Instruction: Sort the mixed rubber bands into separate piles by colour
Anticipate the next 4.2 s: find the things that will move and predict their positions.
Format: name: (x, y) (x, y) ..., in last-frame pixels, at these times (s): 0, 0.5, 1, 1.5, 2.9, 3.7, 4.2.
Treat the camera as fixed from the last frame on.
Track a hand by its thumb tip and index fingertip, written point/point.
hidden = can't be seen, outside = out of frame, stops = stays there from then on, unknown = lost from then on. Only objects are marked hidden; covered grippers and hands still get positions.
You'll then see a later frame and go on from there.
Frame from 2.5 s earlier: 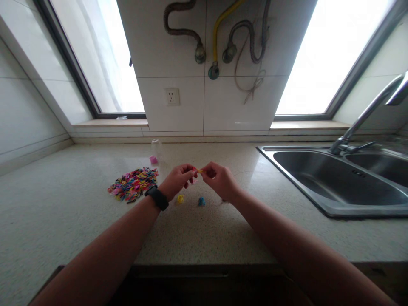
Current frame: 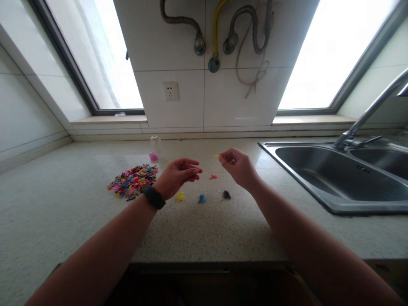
red rubber band: (200, 171) (198, 168) (197, 167) (202, 169) (214, 177) stops
yellow rubber band: (217, 156) (216, 157) (216, 157) (216, 159) (213, 165) (207, 170) (208, 168)
left hand: (199, 171)/(198, 165) (197, 169)/(199, 164) (196, 168)/(198, 166) (199, 172)/(198, 169) (204, 175)/(207, 171) stops
right hand: (220, 159)/(220, 159) (219, 160)/(220, 160) (219, 160)/(219, 161) (219, 161)/(219, 161) (215, 167)/(214, 166) (209, 171)/(208, 171) (210, 169)/(209, 169)

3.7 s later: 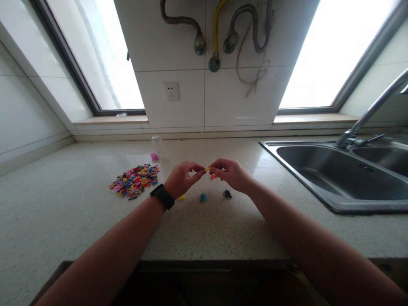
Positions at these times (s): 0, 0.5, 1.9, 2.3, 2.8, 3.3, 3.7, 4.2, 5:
left hand: (206, 172)/(206, 171) (206, 172)/(206, 172) (192, 174)/(191, 176) (195, 178)/(190, 179) (198, 177)/(196, 177) (206, 179)/(205, 177) (204, 177)/(204, 179) (202, 174)/(201, 177) (199, 171)/(199, 174)
right hand: (210, 170)/(209, 170) (211, 168)/(210, 169) (216, 165)/(214, 165) (214, 167)/(213, 167) (213, 170)/(212, 169) (209, 175)/(208, 175) (209, 175)/(206, 175) (214, 164)/(211, 173) (217, 159)/(218, 172)

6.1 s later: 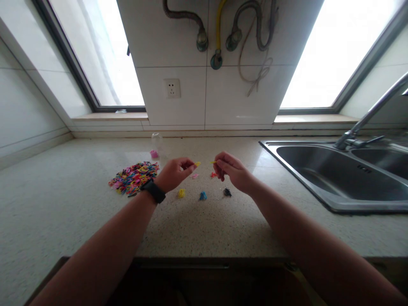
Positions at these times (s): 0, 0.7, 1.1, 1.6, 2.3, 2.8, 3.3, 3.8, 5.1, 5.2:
yellow rubber band: (198, 164) (197, 163) (197, 163) (198, 165) (203, 174) (203, 174) (201, 170) (195, 159) (190, 167) (191, 175)
yellow rubber band: (214, 162) (189, 188) (181, 193) (181, 195) hidden hidden hidden hidden hidden hidden
left hand: (196, 167)/(197, 169) (195, 166)/(195, 168) (196, 166)/(196, 168) (196, 168)/(197, 170) (203, 177)/(201, 180) (203, 176)/(201, 180) (200, 173)/(201, 177) (191, 159)/(197, 166) (189, 168)/(191, 172) (189, 176)/(189, 180)
right hand: (217, 161)/(217, 166) (193, 188)/(191, 189) (186, 196)/(183, 193) (201, 176)/(203, 177) (207, 176)/(205, 172) (208, 176)/(207, 175) (212, 171)/(212, 171) (214, 166)/(214, 166) stops

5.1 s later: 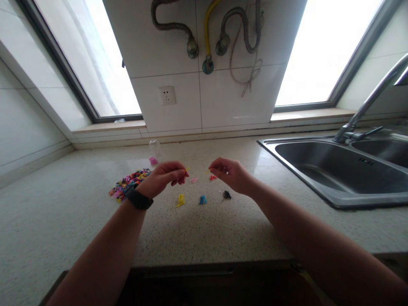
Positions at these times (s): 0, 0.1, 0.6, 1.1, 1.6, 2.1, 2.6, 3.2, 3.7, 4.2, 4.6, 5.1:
yellow rubber band: (187, 172) (188, 180) (181, 193) (181, 197) (182, 198) (182, 198) (182, 198) (182, 198) hidden hidden hidden hidden
yellow rubber band: (208, 169) (208, 169) (208, 170) (208, 171) (208, 169) (210, 165) (212, 160) (202, 172) (185, 195) (183, 197) (183, 197) hidden
left hand: (185, 173)/(188, 177) (186, 181)/(186, 185) (178, 192)/(179, 193) (179, 196)/(181, 197) (185, 187)/(184, 188) (187, 185)/(186, 187) (187, 186)/(186, 188) (183, 179)/(183, 180) (182, 177)/(182, 179) (181, 177)/(181, 179) (175, 171)/(174, 174) (151, 160)/(152, 163)
right hand: (210, 171)/(211, 171) (210, 171)/(210, 171) (210, 173)/(210, 174) (210, 174)/(210, 175) (210, 171)/(210, 171) (214, 165)/(214, 169) (217, 162)/(215, 167) (206, 173)/(206, 176) (188, 195)/(188, 195) (193, 191)/(188, 189) (227, 162)/(224, 162) (233, 165)/(232, 166)

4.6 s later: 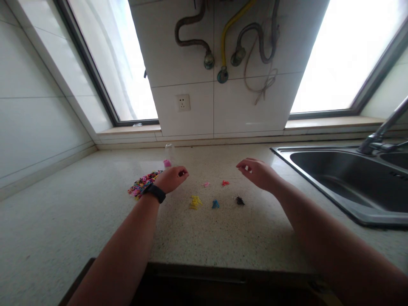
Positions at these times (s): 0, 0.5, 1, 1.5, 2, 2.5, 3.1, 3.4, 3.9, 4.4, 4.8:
blue rubber band: hidden hidden hidden hidden hidden hidden (175, 167) (193, 170) (211, 177) (215, 183) (213, 179)
left hand: (189, 174)/(187, 177) (167, 163)/(167, 166) (163, 173)/(163, 173) (166, 178)/(166, 177) (167, 177)/(165, 179) (166, 172)/(165, 174) (175, 167)/(175, 169) (191, 170)/(191, 171) (210, 180)/(208, 180) (214, 185)/(212, 185) (210, 179)/(209, 181)
right hand: (240, 168)/(237, 168) (246, 172)/(244, 173) (246, 174)/(244, 173) (246, 174)/(243, 174) (246, 175)/(243, 174) (246, 175)/(243, 174) (244, 176)/(241, 175) (237, 177)/(234, 176) (219, 182)/(217, 181) (218, 185)/(219, 185) (223, 179)/(225, 180)

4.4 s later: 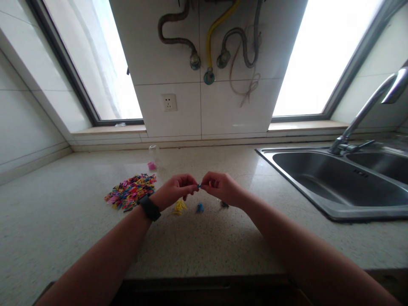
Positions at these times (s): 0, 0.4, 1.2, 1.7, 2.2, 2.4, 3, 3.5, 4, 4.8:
blue rubber band: (199, 186) (197, 182) (201, 190) (203, 207) (202, 206) (203, 207) (202, 206) (202, 206) hidden hidden
blue rubber band: hidden (204, 181) (206, 178) (205, 180) (206, 177) (206, 177) (209, 171) (211, 171) (205, 202) (203, 204)
left hand: (198, 188)/(197, 188) (194, 182)/(193, 184) (198, 191)/(198, 190) (203, 206)/(204, 206) (199, 206)/(204, 206) (196, 209)/(202, 206) (200, 208)/(204, 199) (191, 196)/(194, 191) (189, 195)/(191, 193) (189, 194)/(190, 191)
right hand: (202, 188)/(204, 188) (207, 182)/(209, 182) (209, 180)/(212, 180) (209, 181)/(211, 181) (209, 179)/(211, 179) (210, 179)/(212, 179) (212, 173)/(214, 173) (212, 173)/(214, 174) (211, 198)/(208, 200) (208, 202)/(204, 202)

